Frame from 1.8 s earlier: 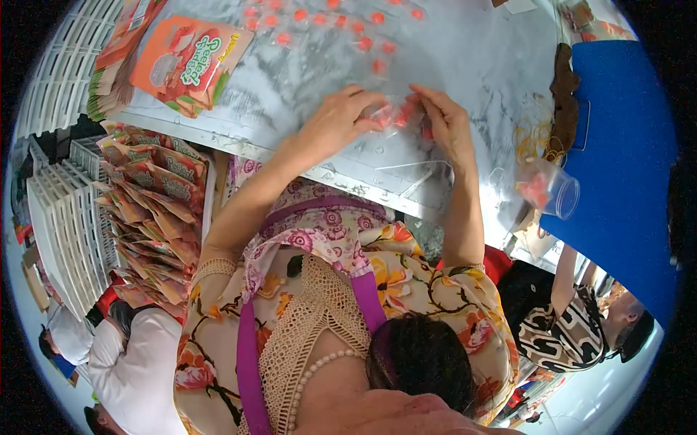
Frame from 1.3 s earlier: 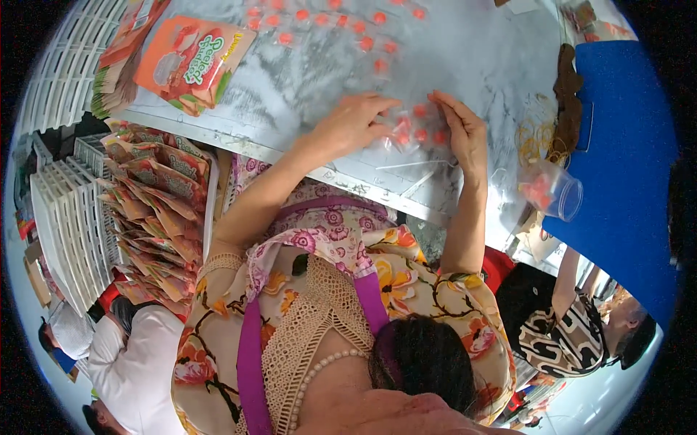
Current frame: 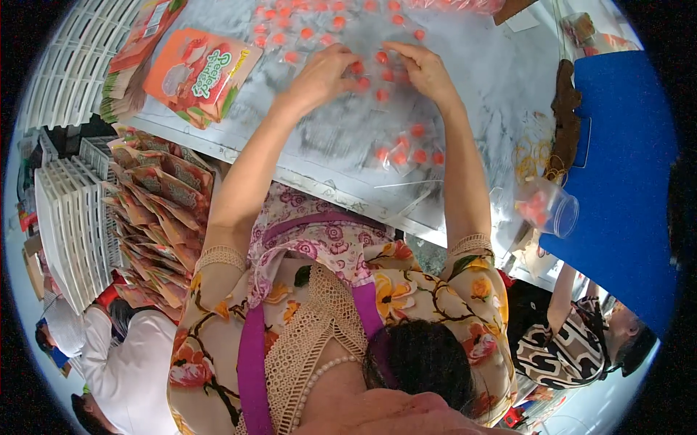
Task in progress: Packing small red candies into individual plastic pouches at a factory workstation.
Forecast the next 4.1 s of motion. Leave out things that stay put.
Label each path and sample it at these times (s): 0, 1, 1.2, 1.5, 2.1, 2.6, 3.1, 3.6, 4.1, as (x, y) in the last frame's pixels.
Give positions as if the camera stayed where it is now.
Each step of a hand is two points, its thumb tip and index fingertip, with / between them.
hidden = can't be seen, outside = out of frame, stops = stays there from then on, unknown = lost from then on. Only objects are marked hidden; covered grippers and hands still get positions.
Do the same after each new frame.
orange Peeled Fudge pouch: (203, 73) (203, 73) (203, 73) (203, 73) (203, 73) (203, 73) (205, 67) (209, 62) (246, 56)
bunch of wrapped red candies: (408, 150) (408, 150) (408, 150) (408, 150) (395, 139) (381, 142) (403, 131) (416, 122) (325, 103)
cluster of wrapped red candies: (370, 71) (314, 51) (311, 51) (332, 86) (399, 113) hidden hidden hidden hidden
left hand: (355, 85)/(359, 60) (284, 56)/(289, 35) (296, 63)/(298, 32) (323, 103)/(327, 66) (397, 121)/(393, 89) (387, 85)/(376, 60) (260, 82)/(247, 59) (237, 92)/(230, 86) (264, 95)/(257, 105)
right hand: (405, 61)/(386, 47) (367, 41)/(341, 23) (350, 38)/(324, 22) (363, 79)/(332, 62) (374, 176)/(424, 106) (367, 149)/(374, 111) (392, 135)/(391, 116) (401, 122)/(403, 103) (318, 114)/(303, 94)

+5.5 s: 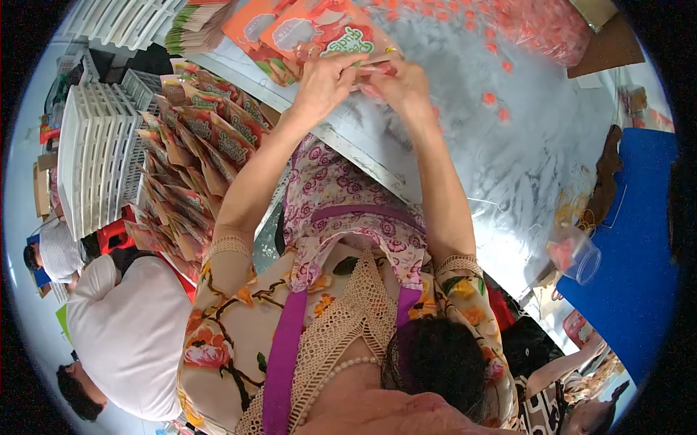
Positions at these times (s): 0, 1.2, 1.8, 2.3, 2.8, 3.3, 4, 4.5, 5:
orange Peeled Fudge pouch: (330, 33) (361, 30) (384, 29) (384, 29) (380, 25) (400, 34) (375, 24) (369, 30) (374, 32)
bunch of wrapped red candies: (377, 80) (407, 97) (421, 77) hidden hidden hidden hidden hidden hidden
left hand: (350, 66)/(365, 52) (388, 68)/(400, 55) (400, 58)/(416, 45) (413, 68)/(428, 54) (405, 49)/(417, 38) (403, 35)/(415, 24) (359, 12)/(361, 2) (350, 19)/(355, 9) (352, 26)/(357, 16)
right hand: (371, 75)/(373, 73) (408, 75)/(402, 67) (429, 62)/(427, 50) (425, 65)/(427, 52) (420, 52)/(414, 49) (420, 53)/(419, 40) (448, 73)/(457, 61) (404, 120)/(412, 95) (404, 117)/(411, 103)

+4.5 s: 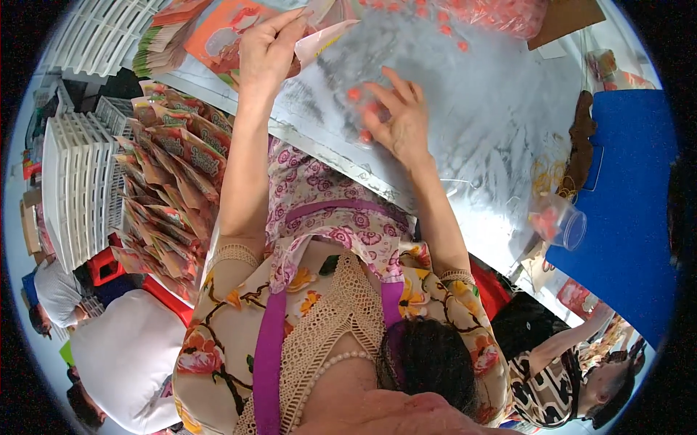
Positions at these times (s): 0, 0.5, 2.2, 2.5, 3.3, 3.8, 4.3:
orange Peeled Fudge pouch: (319, 30) (325, 31) (367, 52) (366, 58) (359, 55) (370, 58) (406, 56)
handful of wrapped red candies: (368, 111) (373, 109) (462, 91) (463, 61) (425, 65) (434, 71) hidden
left hand: (298, 22)/(303, 12) (300, 28)/(305, 18) (354, 51)/(361, 40) (386, 67)/(394, 52) (391, 64)/(397, 50) (396, 67)/(405, 53) (400, 54)/(414, 44)
right hand: (364, 113)/(368, 87) (364, 110)/(370, 95) (441, 87)/(445, 87) (474, 43)/(467, 41) (437, 54)/(455, 32) (452, 38)/(459, 21) (443, 12)/outside

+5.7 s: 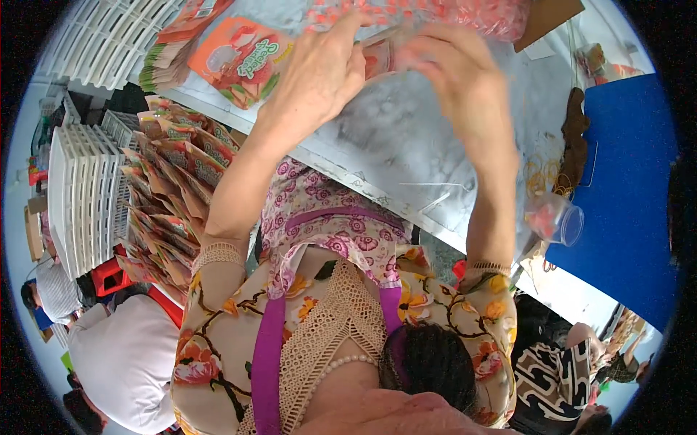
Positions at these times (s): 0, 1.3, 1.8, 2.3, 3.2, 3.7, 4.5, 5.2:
orange Peeled Fudge pouch: (376, 54) (359, 54) (348, 62) (329, 85) (283, 98) (211, 85) (157, 112) hidden
left hand: (358, 49)/(373, 24) (316, 40)/(323, 46) (304, 66)/(303, 49) (314, 75)/(313, 63) (280, 79)/(275, 64) (171, 108)/(170, 88) (167, 158)/(172, 152) (164, 144)/(172, 134)
right hand: (430, 63)/(426, 45) (415, 55)/(417, 58) (401, 62)/(406, 64) (376, 72)/(387, 63) (297, 68)/(316, 55) (235, 70)/(239, 53) (160, 103)/(160, 95) (173, 121)/(169, 116)

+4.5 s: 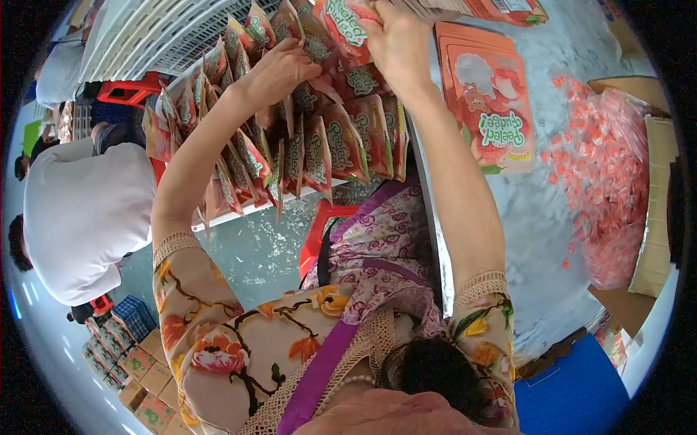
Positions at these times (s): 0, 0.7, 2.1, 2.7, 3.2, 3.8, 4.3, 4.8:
small group of wrapped red candies: hidden hidden (516, 280) (516, 276) (510, 285) (507, 306) stops
small group of wrapped red candies: hidden hidden hidden hidden (526, 293) (526, 293) (526, 293) (509, 252)
left hand: (298, 73)/(310, 71) (310, 54)/(326, 51) outside outside (476, 382)/(479, 397) (497, 279)/(511, 283) (517, 228)/(531, 227) (498, 287)/(505, 286)
right hand: (365, 24)/(372, 12) (344, 44)/(343, 32) (535, 312)/(542, 303) (522, 285)/(532, 276) (502, 286)/(523, 287) (508, 308)/(521, 302) (523, 348)/(529, 335) (521, 338)/(525, 331)

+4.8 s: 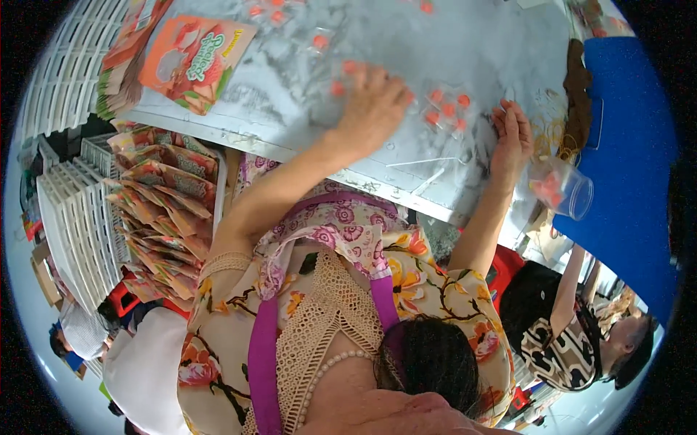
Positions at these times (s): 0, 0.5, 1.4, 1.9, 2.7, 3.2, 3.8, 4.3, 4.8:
small group of wrapped red candies: (346, 76) (339, 69) (339, 69) (345, 68) (381, 92) stops
few wrapped red candies: hidden hidden hidden hidden hidden (286, 26) (290, 24) (303, 30) (301, 37)
left hand: (398, 106)/(403, 97) (277, 18)/(282, 5) (280, 12)/outside (343, 59)/(338, 40) outside outside (257, 17)/outside (284, 24)/(313, 2) (279, 42)/(284, 23)

